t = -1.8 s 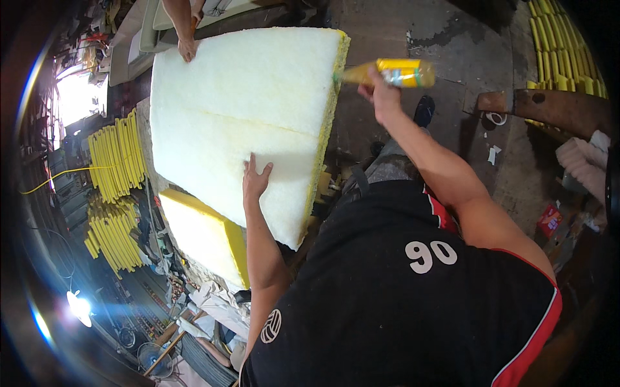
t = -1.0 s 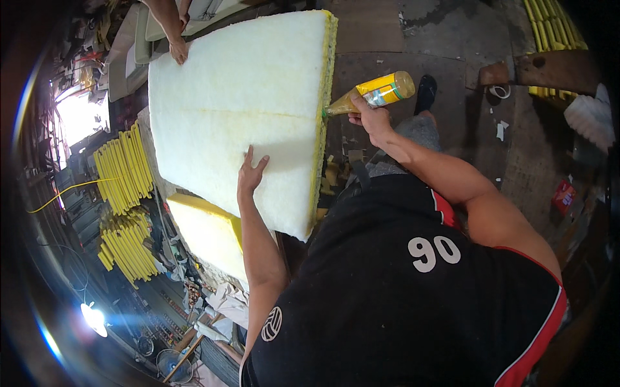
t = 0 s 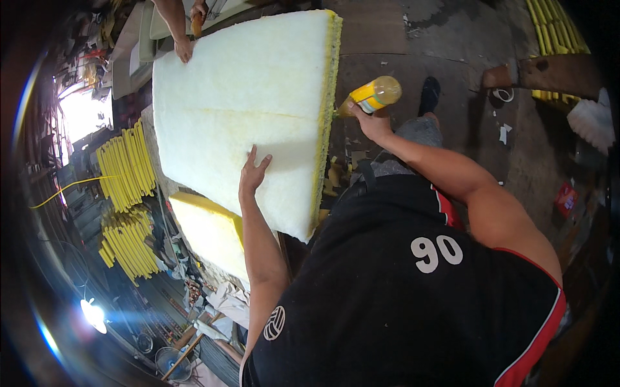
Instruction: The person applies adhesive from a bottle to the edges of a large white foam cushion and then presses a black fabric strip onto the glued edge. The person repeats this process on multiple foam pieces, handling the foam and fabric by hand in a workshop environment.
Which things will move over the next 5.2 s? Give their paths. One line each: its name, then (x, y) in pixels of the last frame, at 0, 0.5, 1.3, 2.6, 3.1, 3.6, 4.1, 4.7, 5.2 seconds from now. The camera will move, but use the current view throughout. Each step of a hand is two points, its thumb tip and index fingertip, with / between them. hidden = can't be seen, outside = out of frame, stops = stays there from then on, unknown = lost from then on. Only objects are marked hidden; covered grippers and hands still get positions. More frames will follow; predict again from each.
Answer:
glue bottle with yellow label and green cap: (371, 97) (383, 78) (386, 53) (394, 17) outside (474, 113) (476, 97) (487, 102) (509, 96)
right hand: (349, 106)/(354, 102) (360, 86)/(363, 91) (365, 54)/(368, 60) (376, 16)/(376, 21) (398, 15)/(401, 2) (473, 123)/(484, 122) (474, 108)/(489, 108) (484, 111)/(495, 115) (505, 102)/(509, 110)

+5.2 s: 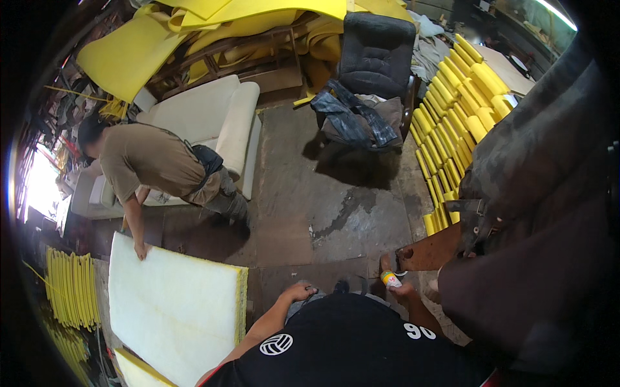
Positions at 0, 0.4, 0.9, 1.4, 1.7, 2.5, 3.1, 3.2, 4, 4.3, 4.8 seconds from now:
glue bottle with yellow label and green cap: (392, 282) (392, 304) (388, 262) (398, 224) (405, 198) (433, 184) (406, 104) (405, 102) (411, 87) (425, 87) (508, 69)
left hand: (316, 291)/(310, 285) (321, 271)/(316, 265) (303, 244)/(301, 240) (294, 234)/(290, 239) (309, 222)/(303, 228) (337, 166)/(331, 170) (407, 99)/(408, 83) (408, 97)/(408, 82) (417, 79)/(412, 74) (396, 98)/(391, 95) (352, 161)/(345, 166)
right hand: (388, 289)/(395, 292) (389, 308)/(398, 311) (381, 266)/(392, 270) (392, 223)/(401, 228) (402, 196)/(411, 201) (428, 167)/(430, 177) (411, 92)/(400, 95) (410, 90)/(399, 92) (415, 89)/(415, 83) (424, 84)/(426, 87) (492, 58)/(499, 65)

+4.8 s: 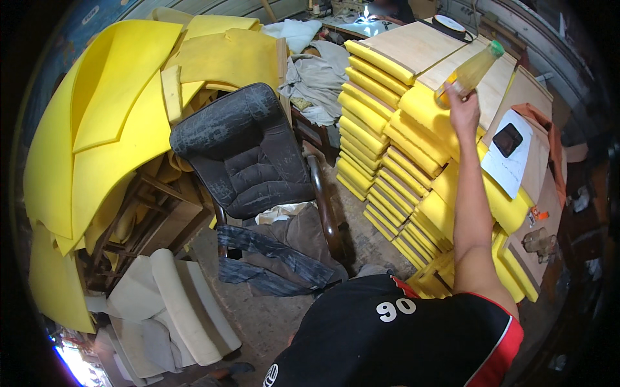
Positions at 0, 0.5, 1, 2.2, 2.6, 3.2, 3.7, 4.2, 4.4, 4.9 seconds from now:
glue bottle with yellow label and green cap: (469, 74) (487, 66) (487, 75) stops
left hand: (304, 326)/(301, 328) (303, 313)/(304, 315) (302, 316)/(303, 318) (308, 324)/(309, 329) (311, 320)/(309, 322) (319, 323)/(317, 327) (319, 320)/(319, 321) (325, 325)/(323, 327) stops
right hand: (447, 85)/(460, 86) (474, 76)/(490, 80) (472, 84)/(488, 89) (390, 255)/(395, 247) (375, 255)/(379, 248) (382, 257)/(385, 248) (383, 257)/(386, 247) (384, 261)/(390, 257) (382, 258)/(387, 253) (372, 263)/(375, 255)

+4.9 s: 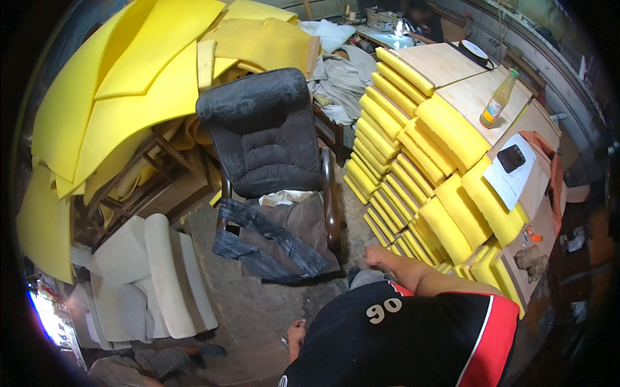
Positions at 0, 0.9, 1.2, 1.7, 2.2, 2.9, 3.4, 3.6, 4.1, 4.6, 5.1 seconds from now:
left hand: (303, 319)/(302, 320) (297, 350)/(298, 351) (298, 354)/(299, 355) (297, 357)/(298, 358) (287, 354)/(289, 355) (273, 353)/(276, 354) (317, 350)/(321, 351) (303, 349)/(305, 350) (292, 357)/(294, 359) (278, 376)/(283, 376) (269, 381)/(275, 379)
right hand: (365, 261)/(369, 255) (332, 285)/(335, 277) (330, 288)/(333, 281) (323, 288)/(325, 279) (309, 291)/(312, 284) (275, 274)/(275, 266) (254, 277)/(251, 270) (254, 278)/(251, 271) (261, 272)/(261, 265) (225, 310)/(224, 303) (199, 350)/(196, 344)

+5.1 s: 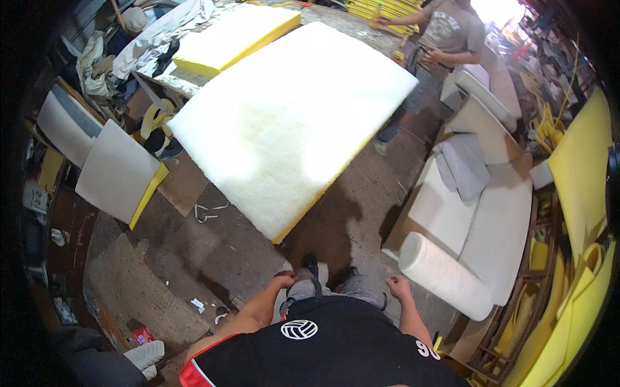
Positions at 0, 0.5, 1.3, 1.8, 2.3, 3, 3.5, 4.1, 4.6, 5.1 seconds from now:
left hand: (298, 280)/(294, 279) (292, 272)/(290, 277) (381, 164)/(373, 159) (377, 93)/(368, 87) (361, 77)/(337, 68) (356, 86)/(333, 75) (355, 87)/(331, 77) (358, 87)/(332, 78) (358, 87)/(333, 78) (371, 77)/(357, 67)
right hand: (386, 281)/(392, 277) (383, 235)/(387, 231) (421, 238)/(424, 239) (433, 194)/(436, 195) (425, 163)/(426, 166) (420, 151)/(418, 154) (392, 83)/(385, 88) (388, 77)/(381, 86) (390, 72)/(382, 80) (413, 91)/(411, 90)

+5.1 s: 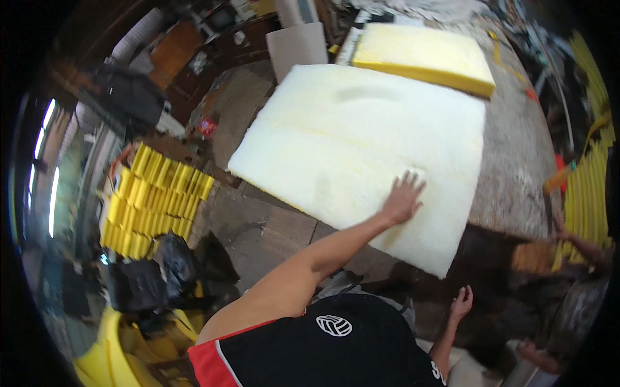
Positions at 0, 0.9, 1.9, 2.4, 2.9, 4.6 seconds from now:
black fabric strip: (176, 259) (176, 259) (176, 259) (176, 259) (176, 259) (145, 208)
left hand: (422, 205)/(423, 181) (284, 298)/(283, 299) (228, 283)/(232, 286) (190, 309)/(195, 306) (184, 308)/(190, 306) (124, 230)/(127, 222)
right hand: (464, 288)/(468, 285) (284, 218)/(285, 207) (210, 201)/(209, 197) (214, 228)/(216, 221) (205, 230)/(209, 223) (137, 196)/(141, 197)

